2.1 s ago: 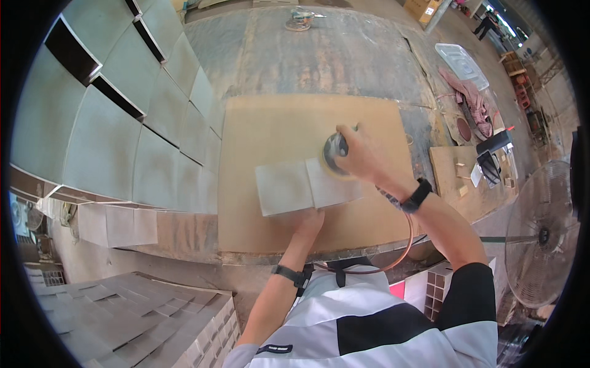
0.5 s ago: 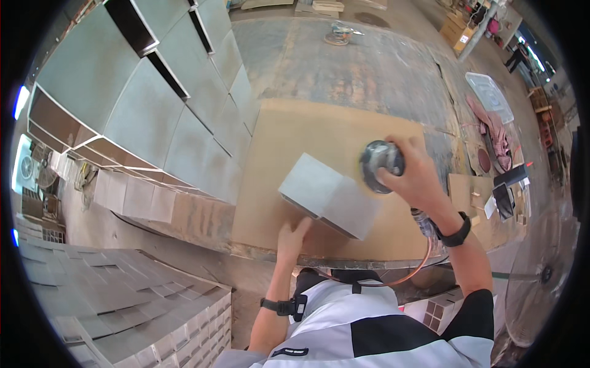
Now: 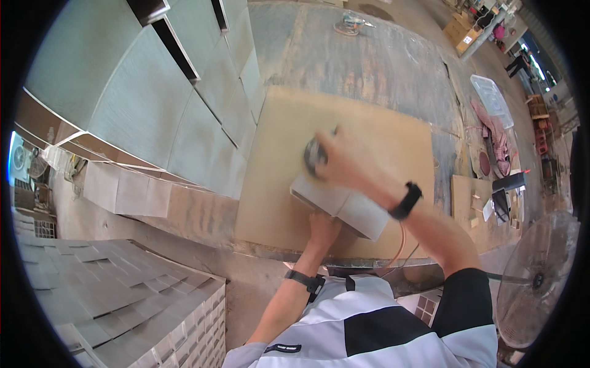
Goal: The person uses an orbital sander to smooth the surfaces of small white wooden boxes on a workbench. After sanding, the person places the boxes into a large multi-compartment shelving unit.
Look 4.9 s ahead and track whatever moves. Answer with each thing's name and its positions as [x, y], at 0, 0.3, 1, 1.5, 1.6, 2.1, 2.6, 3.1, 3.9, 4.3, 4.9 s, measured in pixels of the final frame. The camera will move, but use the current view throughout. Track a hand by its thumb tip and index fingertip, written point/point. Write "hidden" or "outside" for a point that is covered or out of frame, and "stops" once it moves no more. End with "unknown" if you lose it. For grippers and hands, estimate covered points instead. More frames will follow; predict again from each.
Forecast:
orbital sander: [318, 156] [319, 156] [322, 160] [384, 184] [360, 210] [386, 194] [442, 174] [461, 217] [460, 212] [465, 205] [323, 173]
small white wooden box: [318, 191] [318, 192] [317, 190] [325, 182] [322, 181] [323, 180] [324, 180] [316, 173] [316, 174] [316, 174] [304, 175]
small white wooden box: [364, 215] [363, 217] [363, 214] [364, 214] [360, 190] [359, 208] [362, 205] [354, 203] [348, 203] [354, 197] [362, 208]
left hand: [337, 215]/[342, 202] [339, 218]/[342, 202] [338, 214]/[341, 200] [341, 214]/[340, 200] [342, 209]/[339, 196] [337, 213]/[337, 198] [339, 218]/[335, 208] [299, 183]/[296, 175] [370, 229]/[368, 215] [343, 235]/[330, 221] [338, 205]/[337, 190]
right hand: [322, 163]/[319, 140] [323, 160]/[319, 135] [330, 160]/[327, 142] [385, 185]/[391, 162] [368, 218]/[369, 195] [381, 211]/[386, 186] [444, 177]/[460, 161] [470, 224]/[462, 212] [467, 216]/[460, 208] [483, 208]/[472, 198] [332, 179]/[329, 147]

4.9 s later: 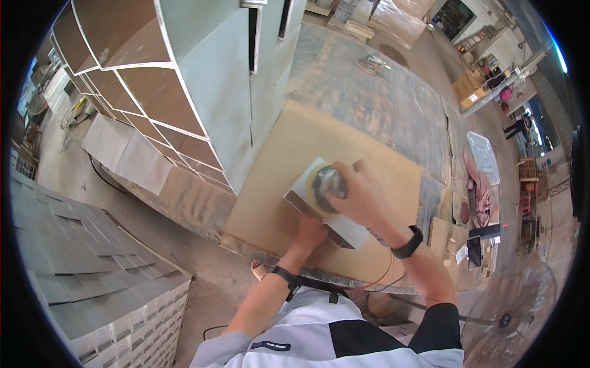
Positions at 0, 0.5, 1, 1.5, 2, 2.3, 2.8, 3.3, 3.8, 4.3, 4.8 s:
orbital sander: [327, 187] [305, 190] [342, 193] [368, 198] [345, 235] [419, 214] [436, 243] [397, 207] [355, 179] [329, 204] [365, 228]
small white wooden box: [304, 187] [316, 171] [311, 188] [317, 188] [317, 189] [313, 186] [342, 195] [338, 202] [329, 209] [337, 185] [337, 203]
small white wooden box: [348, 229] [349, 236] [350, 231] [346, 225] [347, 212] [340, 217] [364, 234] [363, 239] [360, 242] [360, 252] [353, 252]
left hand: [325, 222]/[328, 209] [325, 224]/[327, 212] [327, 225]/[327, 209] [325, 222]/[324, 210] [325, 217]/[325, 205] [315, 221]/[316, 210] [333, 213]/[341, 211] [336, 239]/[328, 221] [333, 240]/[335, 230] [339, 235]/[341, 227] [341, 239]/[344, 225]
right hand: [334, 193]/[338, 165] [316, 188]/[314, 167] [345, 200]/[347, 177] [360, 216]/[366, 196] [349, 244]/[353, 222] [421, 215]/[435, 201] [438, 246]/[448, 237] [398, 213]/[409, 187] [357, 179]/[361, 157] [334, 210]/[335, 188] [366, 234]/[374, 215]

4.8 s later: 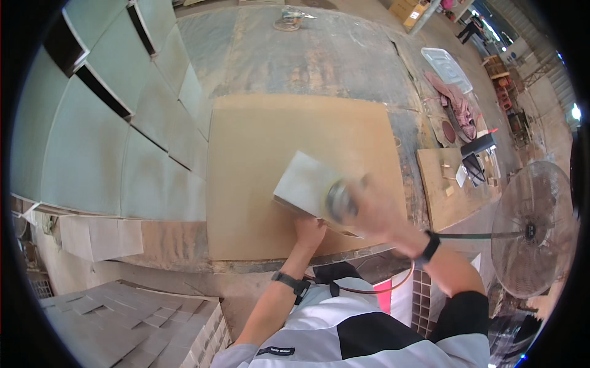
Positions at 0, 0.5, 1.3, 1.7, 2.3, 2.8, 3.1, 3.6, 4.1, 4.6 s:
orbital sander: [340, 201] [366, 192] [448, 183] [423, 191] [434, 173] [418, 140] [417, 131] [413, 127] [405, 122] [402, 120]
small white wooden box: [302, 182] [305, 181] [307, 183] [307, 183] [307, 183] [307, 183] [297, 180] [335, 185] [297, 284] [222, 361]
small white wooden box: [345, 221] [345, 208] [346, 205] [346, 205] [346, 205] [346, 205] [333, 200] [333, 231] [278, 332] [265, 337]
left hand: [327, 213]/[324, 198] [321, 214]/[322, 203] [398, 250]/[392, 224] [428, 238]/[415, 228] [428, 226]/[417, 228] [318, 244]/[305, 238] [304, 219]/[290, 210] [305, 245]/[294, 228] [272, 322]/[267, 303] [244, 347]/[236, 339]
right hand: [344, 206]/[344, 184] [366, 193]/[372, 169] [464, 189]/[461, 173] [434, 194]/[416, 187] [428, 199]/[418, 201] [419, 156]/[417, 153] [418, 144]/[416, 146] [413, 140]/[411, 142] [402, 129]/[400, 133] [398, 130]/[396, 133]

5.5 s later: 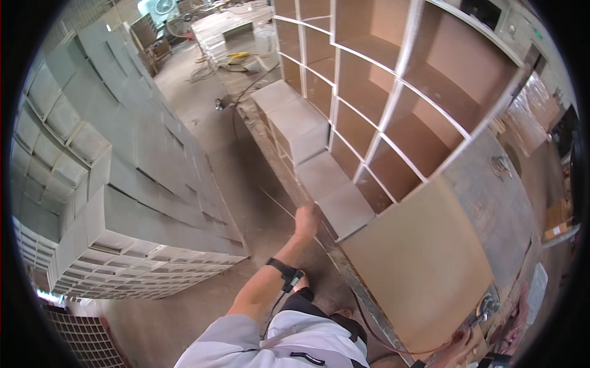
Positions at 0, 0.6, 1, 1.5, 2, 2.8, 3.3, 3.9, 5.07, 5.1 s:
left hand: [317, 210]/[317, 210] [311, 214]/[304, 199] [191, 287]/[188, 279] [189, 339]/[190, 330] [137, 342]/[137, 336] [95, 319]/[97, 318] [76, 266]/[79, 264] [73, 211]/[76, 209] [98, 121]/[100, 120] [99, 119]/[102, 118]
right hand: [469, 332]/[470, 328] [409, 276]/[407, 269] [344, 279]/[339, 270] [225, 301]/[223, 293] [138, 315]/[137, 307] [82, 297]/[82, 291] [77, 256]/[80, 250] [53, 187]/[52, 180] [43, 153]/[38, 156] [44, 154]/[38, 158]

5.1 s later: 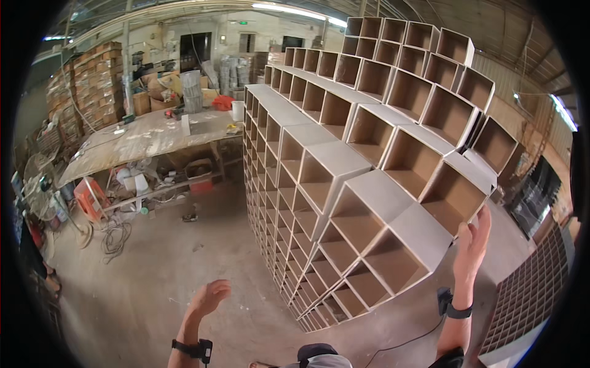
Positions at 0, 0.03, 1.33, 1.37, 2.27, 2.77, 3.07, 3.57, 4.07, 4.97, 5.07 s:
left hand: [233, 294]/[233, 285] [229, 289]/[229, 280] [258, 125]/[253, 114] [258, 123]/[253, 112] [256, 128]/[258, 120] [272, 181]/[275, 152] [290, 184]/[291, 155] [299, 178]/[299, 168] [297, 176]/[304, 162] [299, 177]/[301, 166] [299, 177]/[301, 167]
right hand: [469, 226]/[485, 205] [467, 225]/[483, 205] [434, 269]/[462, 262] [424, 265]/[454, 258] [379, 294]/[403, 305] [370, 281]/[406, 286] [379, 278]/[412, 279] [379, 272]/[392, 264] [376, 265]/[393, 260] stops

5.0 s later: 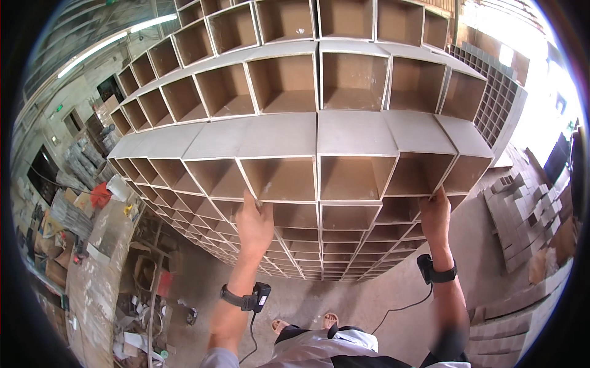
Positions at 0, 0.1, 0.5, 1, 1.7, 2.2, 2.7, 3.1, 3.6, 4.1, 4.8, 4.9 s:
left hand: [268, 201]/[257, 188] [269, 200]/[257, 189] [270, 198]/[260, 181] [276, 200]/[264, 183] [277, 200]/[262, 181] [277, 200]/[259, 173] [230, 205]/[199, 188] [226, 185]/[218, 183] [232, 201]/[221, 187] [219, 195]/[216, 177] [235, 209]/[207, 191] [256, 221]/[223, 200]

